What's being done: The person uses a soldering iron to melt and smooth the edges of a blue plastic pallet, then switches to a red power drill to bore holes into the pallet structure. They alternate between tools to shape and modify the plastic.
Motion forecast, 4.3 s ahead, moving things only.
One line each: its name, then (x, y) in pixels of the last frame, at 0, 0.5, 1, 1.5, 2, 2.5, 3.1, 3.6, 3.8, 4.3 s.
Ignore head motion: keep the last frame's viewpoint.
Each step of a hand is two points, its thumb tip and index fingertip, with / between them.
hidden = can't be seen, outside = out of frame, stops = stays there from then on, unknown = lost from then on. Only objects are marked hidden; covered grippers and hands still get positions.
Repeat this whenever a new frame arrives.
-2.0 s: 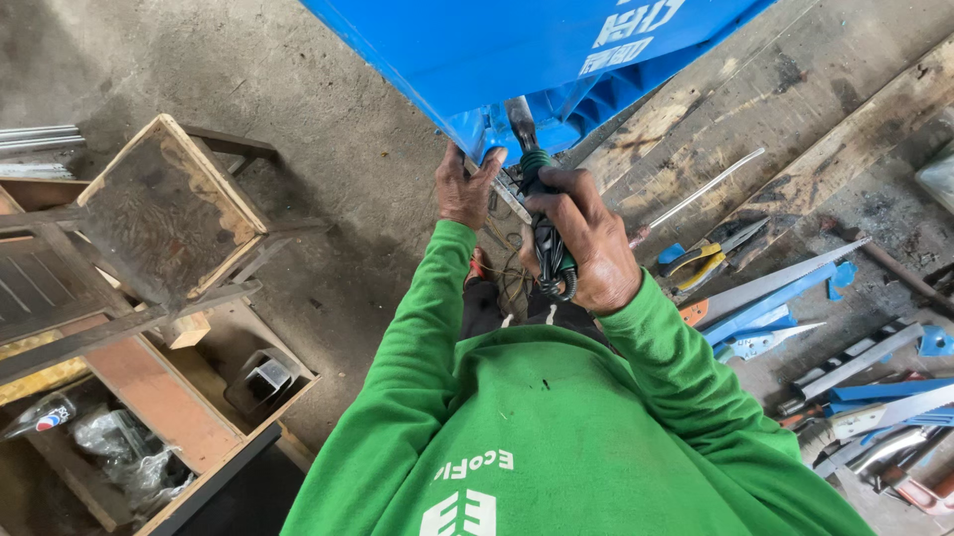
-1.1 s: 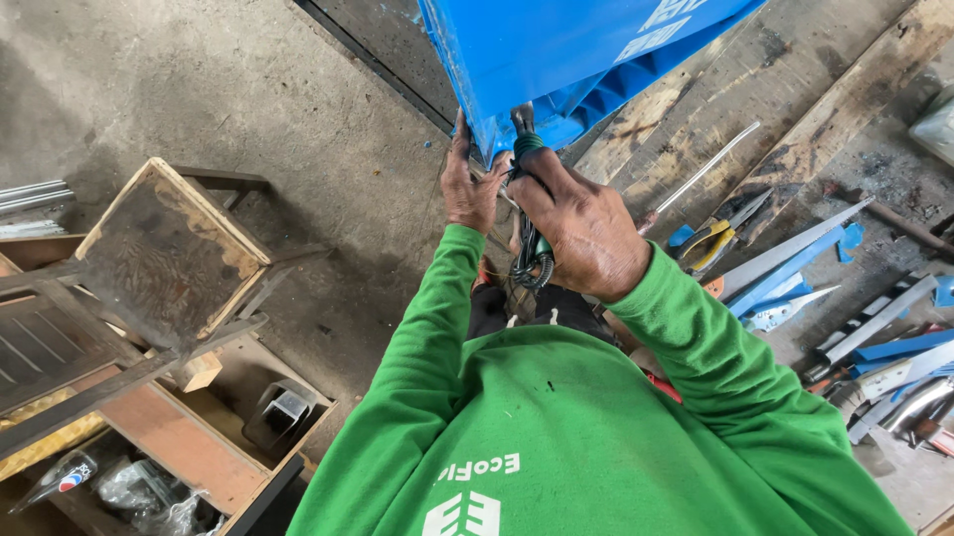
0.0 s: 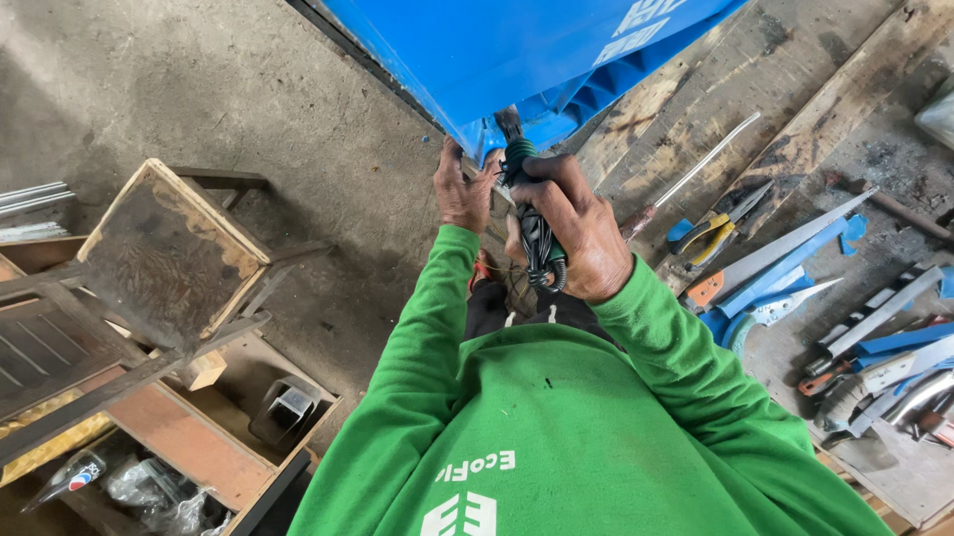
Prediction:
soldering iron with green and black handle: (519, 153) (532, 144) (536, 143) (552, 199) (477, 206) (461, 201) (455, 169) (447, 158) (441, 150) (448, 167)
left hand: (499, 152)/(472, 128) (508, 165)/(483, 140) (508, 169)/(465, 128) (540, 178)/(497, 135) (465, 183)/(414, 144) (462, 187)/(415, 146) (463, 184)/(418, 143) (463, 180)/(417, 138) (460, 177)/(416, 137) (449, 167)/(413, 144)
right hand: (514, 226)/(518, 190) (521, 216)/(525, 176) (531, 196)/(538, 159) (560, 252)/(560, 221) (491, 257)/(486, 235) (477, 249)/(472, 227) (467, 221)/(462, 195) (452, 214)/(445, 188) (447, 209)/(442, 180) (462, 233)/(454, 197)

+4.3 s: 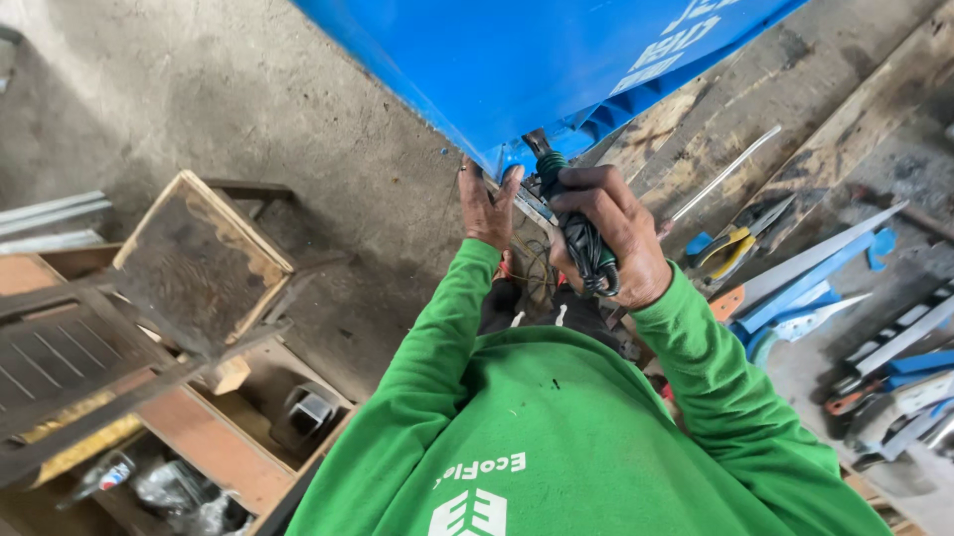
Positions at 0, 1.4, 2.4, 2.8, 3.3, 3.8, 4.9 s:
soldering iron with green and black handle: (552, 168) (535, 123) (628, 120) (627, 144) (610, 138) (613, 133) (641, 157)
left hand: (519, 169)/(484, 145) (497, 167)/(468, 141) (565, 174)/(601, 195) (602, 181)/(638, 180) (584, 172)/(622, 165) (582, 172)/(620, 158) (619, 194)/(634, 181)
right hand: (556, 237)/(558, 199) (543, 218)/(534, 159) (621, 192)/(637, 152) (619, 227)/(635, 181) (608, 225)/(615, 173) (603, 218)/(613, 169) (639, 250)/(641, 195)

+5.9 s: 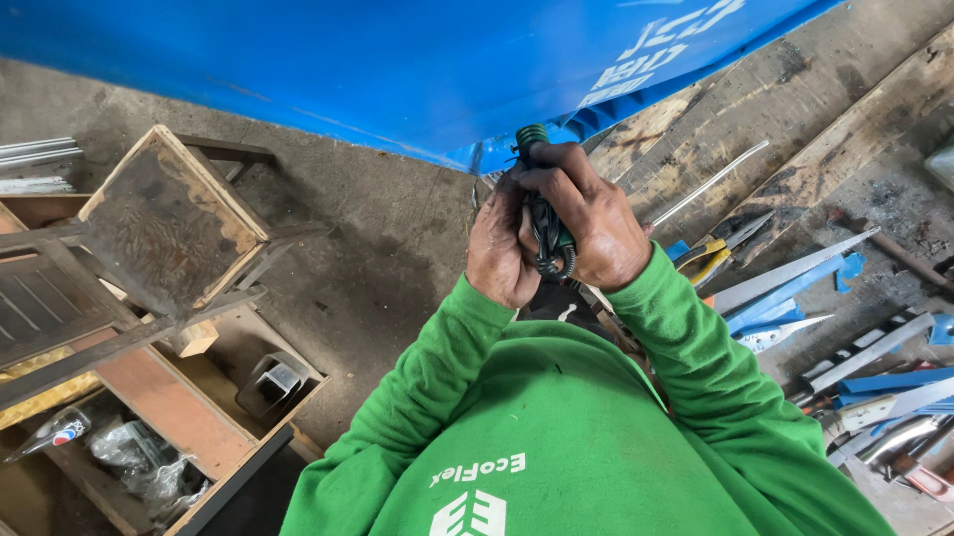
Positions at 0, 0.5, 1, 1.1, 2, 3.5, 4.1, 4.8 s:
soldering iron with green and black handle: (532, 143) (531, 157) (529, 162) (523, 153) (529, 154) (516, 142) (567, 187) (842, 333)
left hand: (508, 178)/(536, 160) (520, 198)/(540, 181) (512, 170)/(532, 153) (518, 181)/(539, 161) (509, 188)/(531, 166) (511, 203)/(518, 167) (554, 224)/(572, 202) (817, 355)/(824, 347)
right hand: (525, 229)/(526, 179) (541, 233)/(546, 193) (527, 215)/(526, 171) (527, 220)/(526, 175) (530, 241)/(529, 189) (533, 249)/(522, 191) (589, 268)/(591, 229) (776, 398)/(849, 382)

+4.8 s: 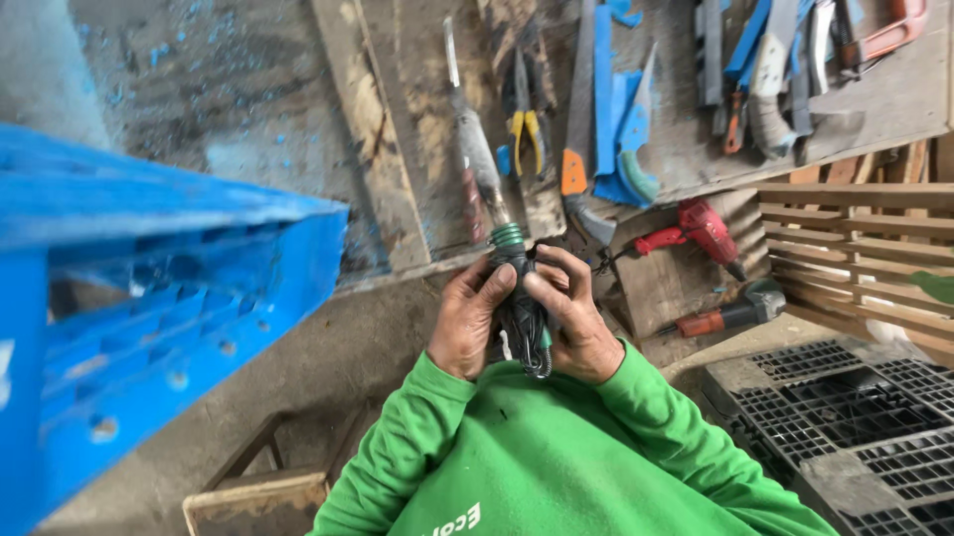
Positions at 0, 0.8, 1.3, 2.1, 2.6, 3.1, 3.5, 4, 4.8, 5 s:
soldering iron with green and black handle: (507, 240) (632, 56) (654, 63) (652, 41) (541, 156) (519, 240) (529, 241) (523, 237) (533, 232) (529, 231)
green rag: hidden outside hidden hidden (441, 175) (222, 229) hidden hidden hidden hidden
left hand: (504, 273)/(518, 255) outside unknown
right hand: (530, 320)/(531, 275) (630, 82)/(626, 85) (650, 90)/(650, 83) (646, 78)/(636, 78) (547, 188)/(543, 189) (531, 270)/(528, 267) (541, 273)/(537, 269) (535, 267)/(533, 265) (544, 260)/(540, 256) (540, 257)/(538, 255)

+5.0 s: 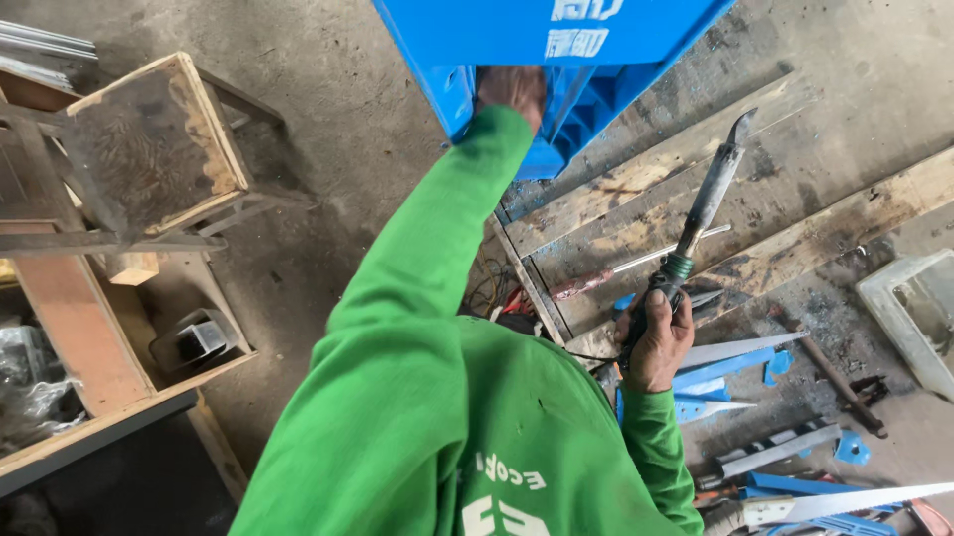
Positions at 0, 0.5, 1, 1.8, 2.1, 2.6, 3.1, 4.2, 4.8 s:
soldering iron with green and black handle: (677, 268) (662, 268) (664, 269) (700, 265) (745, 328) (773, 382) (709, 320) (652, 271) (616, 247)
green rag: hidden (514, 96) (540, 139) (584, 213) (737, 232) (847, 207) (631, 189) (648, 258) (648, 258)
left hand: (533, 68)/(527, 75) (524, 143)/(518, 95) (537, 50)/(527, 24) (578, 199)/(589, 179) (731, 210)/(746, 201) (837, 191)/(843, 183) (616, 200)/(627, 185) (599, 329)/(598, 309) (599, 346)/(600, 326)
right hand: (661, 292)/(655, 291) (647, 296)/(641, 295) (648, 295)/(642, 294) (711, 298)/(700, 295) (767, 353)/(751, 350) (791, 398)/(779, 391) (725, 348)/(720, 339) (678, 304)/(695, 287) (642, 325)/(671, 314)

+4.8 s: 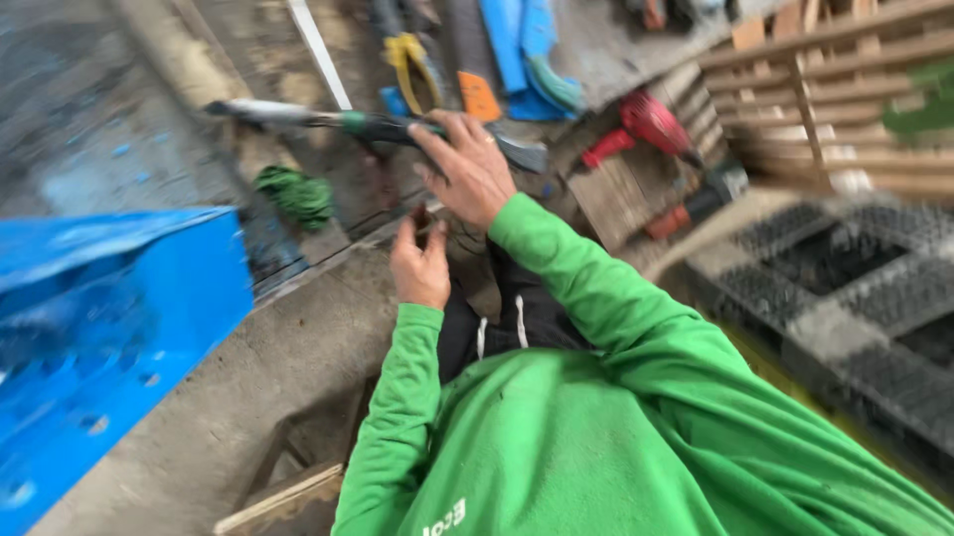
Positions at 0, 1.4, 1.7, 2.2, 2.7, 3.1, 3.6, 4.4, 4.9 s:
soldering iron with green and black handle: (352, 122) (548, 9) (548, 9) (548, 9) (548, 9) hidden hidden hidden hidden
red drill-shaped heat gun: (650, 127) (788, 223) (664, 322) (291, 459) (173, 222) (77, 109) outside outside outside
left hand: (440, 219)/(424, 200) (681, 291)/(670, 264) (538, 315)/(526, 284) (359, 386)/(367, 369) (25, 212)/(24, 184) outside outside outside outside
right hand: (426, 165)/(421, 125) (712, 260)/(725, 259) (624, 368)/(632, 355) (376, 481)/(367, 415) (296, 264)/(281, 245) (179, 223)/(201, 218) (7, 205)/(25, 200) outside outside

